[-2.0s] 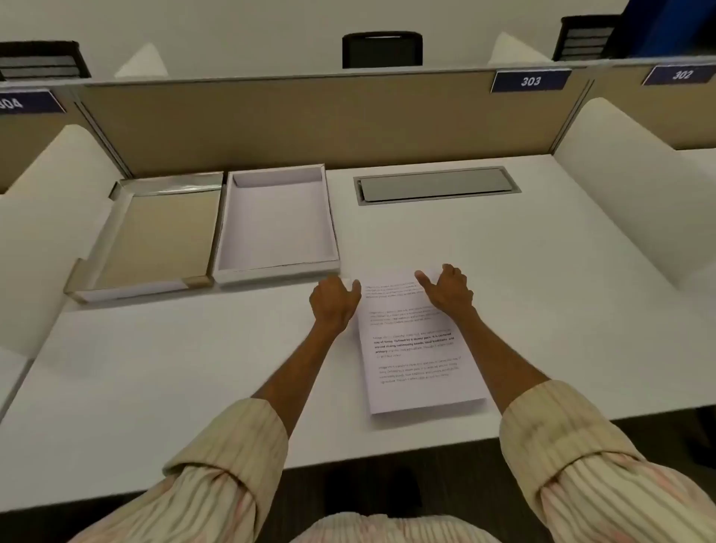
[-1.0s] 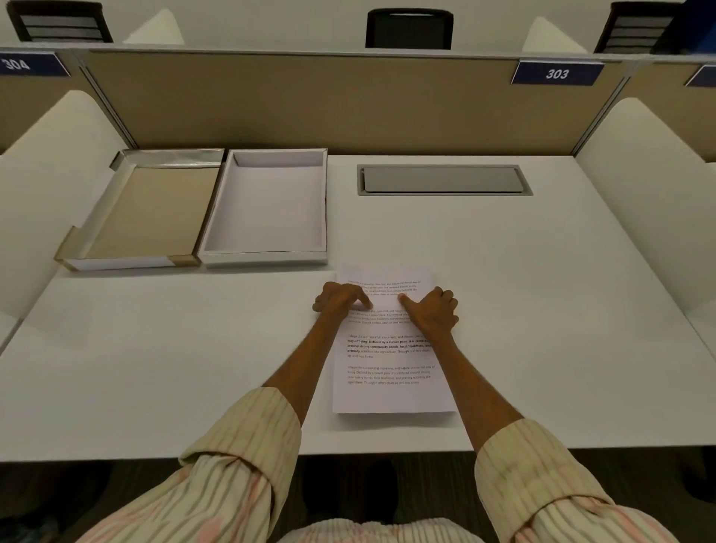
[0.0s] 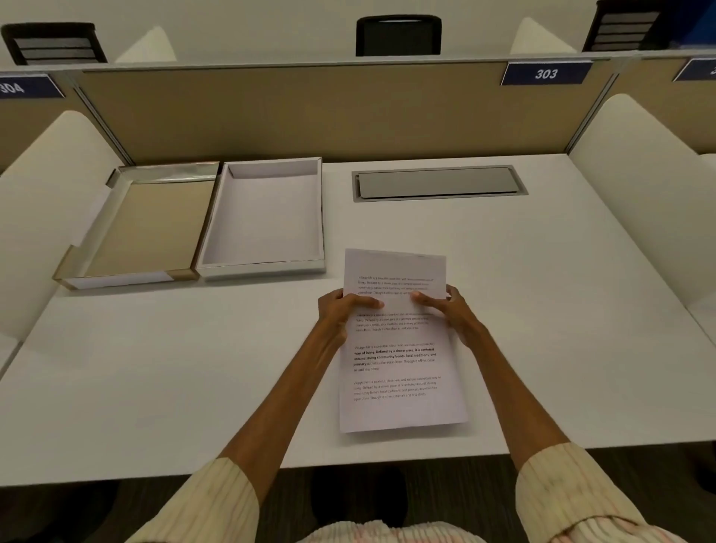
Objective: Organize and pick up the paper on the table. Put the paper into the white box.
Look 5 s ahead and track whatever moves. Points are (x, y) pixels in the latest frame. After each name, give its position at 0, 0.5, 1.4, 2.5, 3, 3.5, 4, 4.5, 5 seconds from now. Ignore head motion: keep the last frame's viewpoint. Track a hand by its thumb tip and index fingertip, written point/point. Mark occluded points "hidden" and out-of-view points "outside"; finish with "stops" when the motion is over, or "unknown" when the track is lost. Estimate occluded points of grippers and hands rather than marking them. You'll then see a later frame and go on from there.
stack of printed paper: (399, 338) (396, 280) (387, 294) (389, 297) (378, 290) (296, 238) (258, 204) (263, 205) (265, 211)
left hand: (384, 311)/(372, 296) (367, 267)/(357, 242) (347, 264)/(327, 244) (362, 287)/(351, 272) (348, 261)/(338, 266) (266, 206)/(262, 229) (238, 206)/(232, 208) (246, 207)/(236, 207) (240, 207)/(232, 213)
right hand: (413, 296)/(427, 288) (427, 260)/(439, 244) (426, 270)/(436, 253) (410, 297)/(418, 288) (403, 268)/(409, 273) (319, 201)/(332, 223) (286, 193)/(295, 200) (294, 200)/(304, 200) (297, 202)/(312, 207)

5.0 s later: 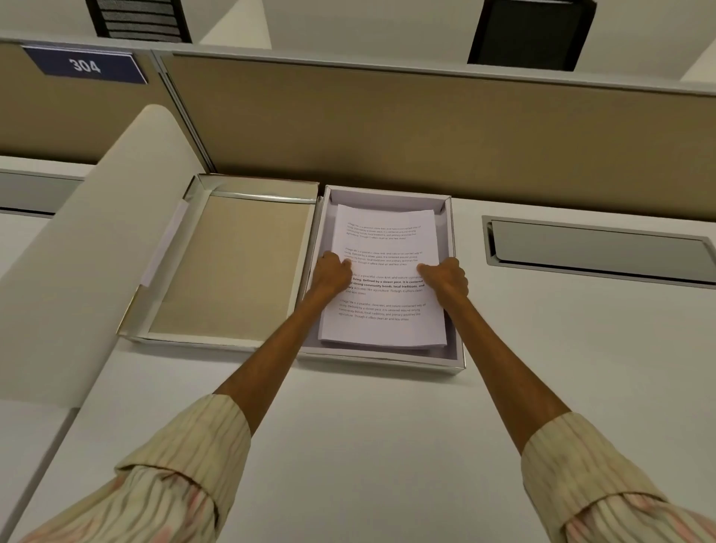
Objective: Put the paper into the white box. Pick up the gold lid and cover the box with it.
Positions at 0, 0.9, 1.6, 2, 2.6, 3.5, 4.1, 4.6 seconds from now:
stack of printed paper: (384, 275) (387, 294) (341, 379) (341, 379) (341, 379) (341, 379) (341, 379) hidden
gold box lid: (229, 263) (229, 263) (229, 263) (229, 263) (235, 266) (266, 207) (351, 216) (365, 250)
left hand: (347, 259)/(332, 260) (340, 273)/(333, 268) (295, 295)/(291, 293) (273, 361)/(265, 331) (245, 353)/(206, 329) (281, 332)/(233, 301) (311, 327)/(303, 305) (310, 306)/(276, 300)
right hand: (422, 264)/(437, 269) (421, 274)/(433, 276) (375, 275)/(385, 271) (299, 334)/(311, 301) (274, 352)/(276, 350) (307, 226)/(292, 242) (356, 240)/(387, 236) (416, 284)/(427, 290)

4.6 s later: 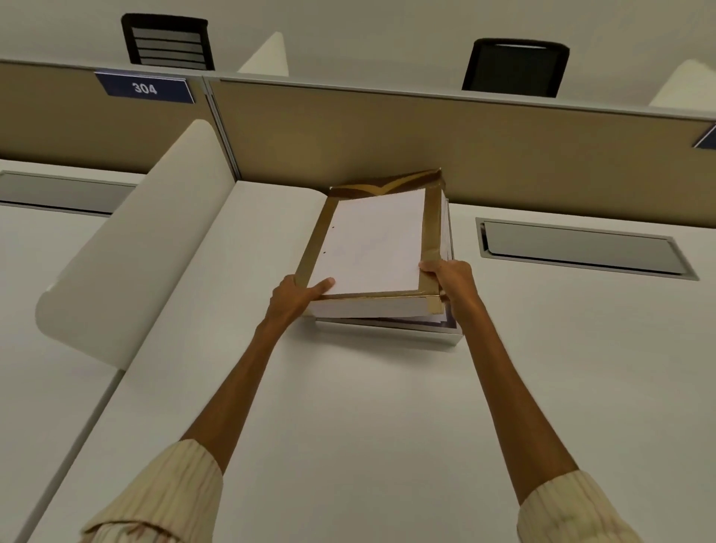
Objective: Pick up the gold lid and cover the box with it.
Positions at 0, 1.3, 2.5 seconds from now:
gold box lid: (375, 243) (393, 260) (392, 272)
left hand: (330, 281)/(299, 281) (331, 304)/(321, 286) (333, 205)/(327, 210)
right hand: (421, 260)/(430, 268) (448, 298)/(460, 289) (449, 212)/(453, 224)

